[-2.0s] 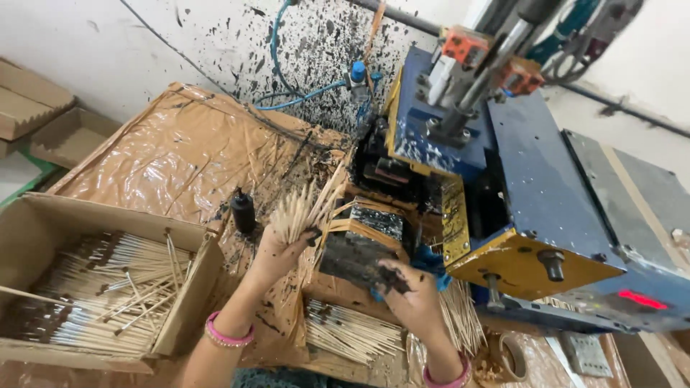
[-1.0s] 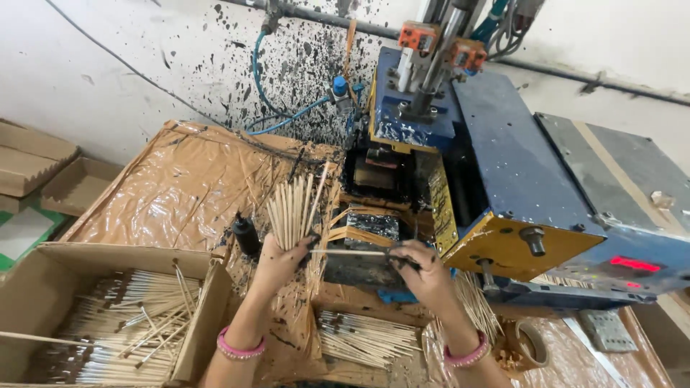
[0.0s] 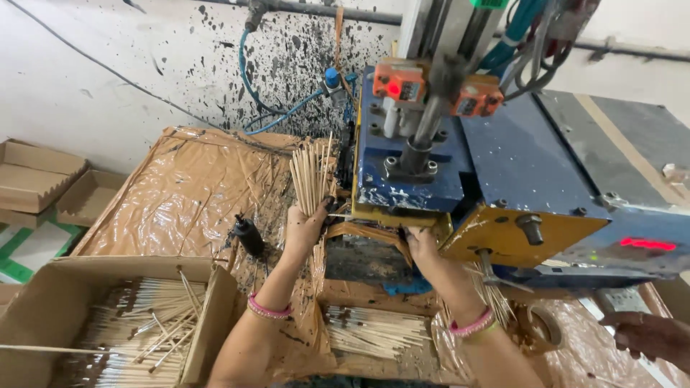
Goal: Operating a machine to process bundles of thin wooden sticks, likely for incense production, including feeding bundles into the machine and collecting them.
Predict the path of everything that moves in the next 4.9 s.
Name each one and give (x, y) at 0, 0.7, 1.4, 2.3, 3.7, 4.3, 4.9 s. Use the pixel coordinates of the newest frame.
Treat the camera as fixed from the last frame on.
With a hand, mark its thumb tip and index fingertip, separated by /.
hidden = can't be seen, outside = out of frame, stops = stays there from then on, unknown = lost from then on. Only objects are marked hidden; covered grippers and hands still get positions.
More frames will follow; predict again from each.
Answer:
bundle of thin wooden sticks: (312, 183) (339, 323) (303, 184) (342, 323) hidden (304, 184) (279, 211)
thin wooden stick: hidden (371, 310) (359, 218) hidden hidden hidden hidden
thin wooden stick: hidden hidden hidden hidden hidden (360, 217) (374, 232)
left hand: (324, 204)/(327, 210) (328, 327)/(323, 320) (323, 211)/(326, 212) (320, 319)/(315, 317) unknown
right hand: (411, 239)/(410, 227) (410, 311)/(413, 290) (413, 245)/(405, 224) (411, 310)/(413, 290) (430, 296)/(434, 284) (405, 234)/(391, 219) (428, 252)/(421, 243)

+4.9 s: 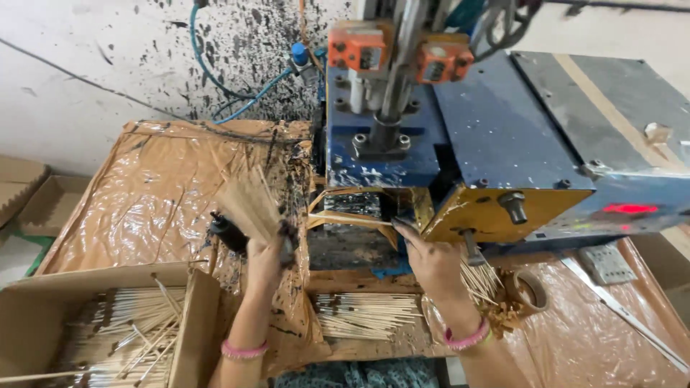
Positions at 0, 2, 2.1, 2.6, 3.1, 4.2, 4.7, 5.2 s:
bundle of thin wooden sticks: (253, 208) (295, 277) (286, 260) (292, 178) (282, 239) (282, 169) (258, 223) (341, 258)
thin wooden stick: hidden (323, 287) (354, 277) (355, 207) (388, 224) hidden hidden hidden
thin wooden stick: hidden hidden hidden hidden hidden (346, 196) (394, 217) hidden
left hand: (278, 227)/(280, 233) (315, 296)/(318, 294) (308, 281)/(312, 279) (312, 204)/(311, 205) (292, 256)/(295, 254) (306, 193)/(307, 202) (280, 246)/(283, 245) (332, 282)/(332, 274)
right hand: (413, 234)/(404, 226) (400, 280)/(398, 268) (414, 279)/(409, 265) (407, 227)/(392, 208) (438, 242)/(433, 228) (396, 215)/(383, 196) (440, 241)/(432, 230) (407, 264)/(405, 253)

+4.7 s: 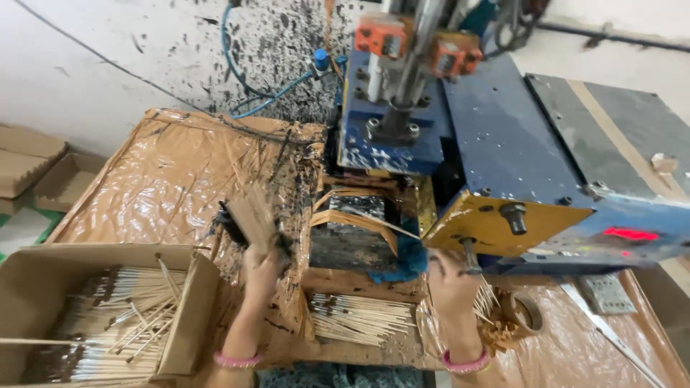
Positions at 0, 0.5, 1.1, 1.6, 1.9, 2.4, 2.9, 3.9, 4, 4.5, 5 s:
bundle of thin wooden sticks: (254, 219) (333, 262) (290, 167) (269, 235) (252, 293) (282, 172) (281, 172) (269, 182) (277, 168) (286, 168) (242, 302)
thin wooden stick: hidden (378, 270) (345, 202) (394, 227) hidden hidden hidden hidden hidden hidden hidden
thin wooden stick: hidden hidden hidden hidden (294, 262) (347, 204) (352, 201) hidden hidden hidden hidden
thin wooden stick: hidden hidden hidden hidden hidden hidden hidden (333, 213) (337, 201) (350, 196) hidden
left hand: (275, 244)/(277, 244) (322, 286)/(323, 277) (314, 192)/(313, 201) (279, 255)/(282, 250) (278, 295)/(277, 298) (305, 203)/(305, 209) (308, 194)/(307, 205) (294, 213)/(295, 218) (298, 198)/(298, 205) (305, 194)/(307, 204) (273, 295)/(267, 299)
right hand: (434, 255)/(427, 243) (399, 274)/(398, 263) (401, 228)/(395, 212) (440, 257)/(434, 246) (425, 284)/(430, 261) (394, 221)/(386, 208) (400, 220)/(399, 207) (384, 228)/(377, 215) (385, 217)/(372, 203) (399, 212)/(394, 200) (456, 280)/(463, 261)

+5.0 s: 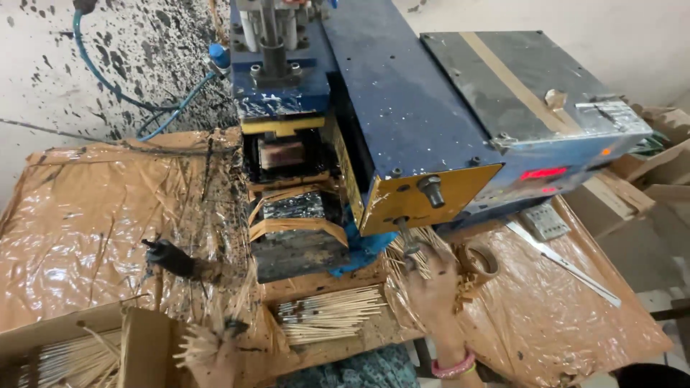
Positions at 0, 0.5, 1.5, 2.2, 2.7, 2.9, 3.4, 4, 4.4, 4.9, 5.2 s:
bundle of thin wooden sticks: (201, 345) (190, 202) (178, 320) (214, 180) (213, 217) (203, 299) (230, 254) (220, 184) (212, 265) (277, 283) (225, 194)
thin wooden stick: hidden hidden (215, 275) (286, 204) (280, 214) hidden hidden hidden hidden hidden hidden
thin wooden stick: hidden hidden hidden hidden hidden hidden (299, 259) (289, 208) (323, 218) hidden hidden
thin wooden stick: hidden hidden hidden hidden hidden hidden hidden hidden hidden (324, 280) (303, 218)
left hand: (234, 327)/(229, 334) (230, 231)/(233, 236) (213, 317)/(218, 320) (245, 203)/(248, 215) (232, 239)/(238, 247) (222, 323)/(224, 329) (247, 274)/(252, 282) (248, 207)/(249, 219) (227, 284)/(236, 272) (292, 283)/(293, 289) (259, 217)/(260, 223)
right hand: (410, 266)/(411, 246) (330, 224)/(317, 218) (424, 251)/(432, 230) (335, 211)/(319, 197) (346, 216)/(337, 207) (417, 240)/(414, 229) (348, 247)/(344, 239) (349, 216)/(339, 200) (387, 236)/(381, 225) (367, 277)/(362, 264) (358, 226)/(339, 213)

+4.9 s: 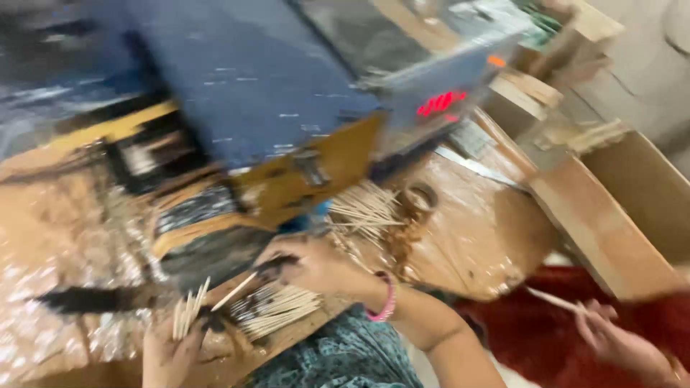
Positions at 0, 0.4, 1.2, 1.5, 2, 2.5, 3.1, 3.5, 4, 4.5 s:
bundle of thin wooden sticks: (189, 313) (70, 244) (183, 268) (217, 276) (73, 214) (117, 277) (205, 284) (67, 216) (92, 247) (223, 307)
thin wooden stick: (235, 291) (188, 232) hidden hidden hidden hidden hidden hidden hidden hidden
thin wooden stick: hidden hidden hidden (256, 263) (171, 215) (189, 228) hidden hidden hidden hidden
thin wooden stick: hidden hidden hidden hidden hidden hidden (241, 270) (175, 214) (174, 216) hidden
left hand: (207, 305)/(212, 309) (132, 252)/(138, 257) unknown
right hand: (273, 274)/(261, 263) (254, 216)/(227, 211) (350, 200)/(344, 178) (275, 256)/(266, 241) (239, 205)/(212, 193) (265, 209)/(243, 196) (269, 253)/(261, 246) (235, 196)/(208, 191) (243, 195)/(229, 192) (304, 250)/(289, 230)

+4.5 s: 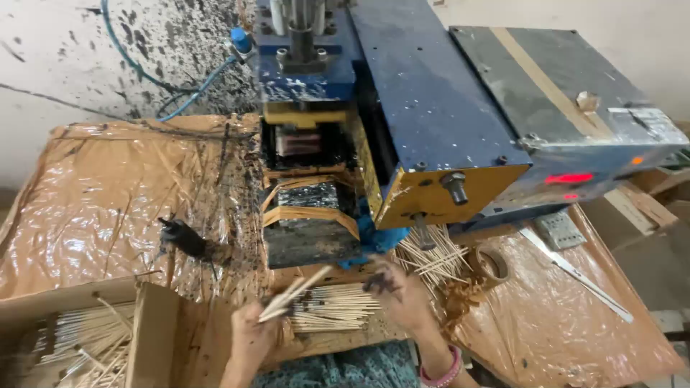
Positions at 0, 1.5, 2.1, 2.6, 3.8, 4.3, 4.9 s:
bundle of thin wooden sticks: (291, 295) (276, 283) (229, 173) (228, 193) (233, 170) (228, 255) (278, 250)
thin wooden stick: hidden (301, 273) (301, 200) (296, 202) hidden hidden hidden
thin wooden stick: hidden hidden hidden hidden (299, 200) (343, 221) hidden
left hand: (273, 311)/(268, 319) (268, 303)/(272, 301) (254, 199)/(257, 204) (249, 220)/(257, 228) (258, 196)/(261, 207) (232, 279)/(238, 269) (264, 278)/(265, 284)
right hand: (384, 283)/(380, 259) (406, 271)/(411, 256) (347, 207)/(331, 196) (356, 215)/(345, 203) (348, 215)/(334, 197) (389, 243)/(380, 230) (352, 258)/(350, 248)

